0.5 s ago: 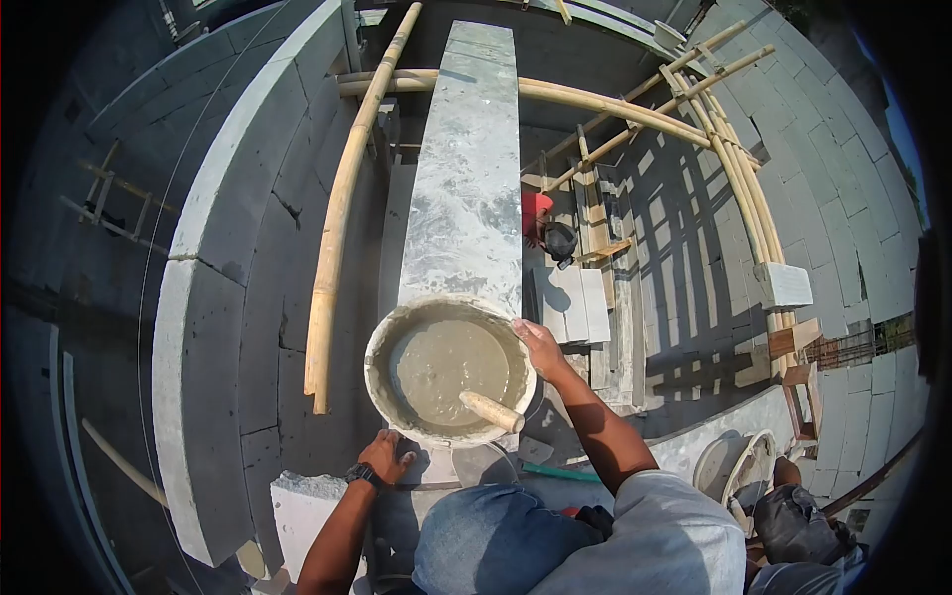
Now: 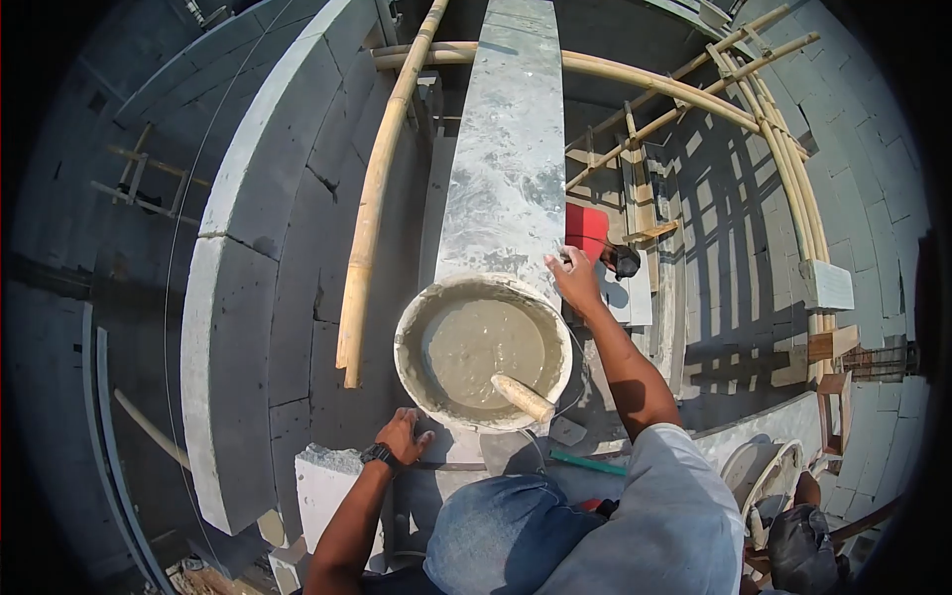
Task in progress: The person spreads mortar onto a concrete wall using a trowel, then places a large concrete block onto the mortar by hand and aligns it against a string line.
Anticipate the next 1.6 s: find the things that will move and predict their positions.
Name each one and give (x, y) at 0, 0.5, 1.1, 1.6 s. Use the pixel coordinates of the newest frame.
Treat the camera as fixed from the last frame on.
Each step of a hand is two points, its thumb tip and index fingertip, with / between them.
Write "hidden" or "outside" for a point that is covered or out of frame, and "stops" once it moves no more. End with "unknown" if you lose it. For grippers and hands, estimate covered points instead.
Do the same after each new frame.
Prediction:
right hand: (547, 258)/(561, 249) (527, 261)/(543, 237) (525, 268)/(543, 242) (521, 277)/(536, 251)

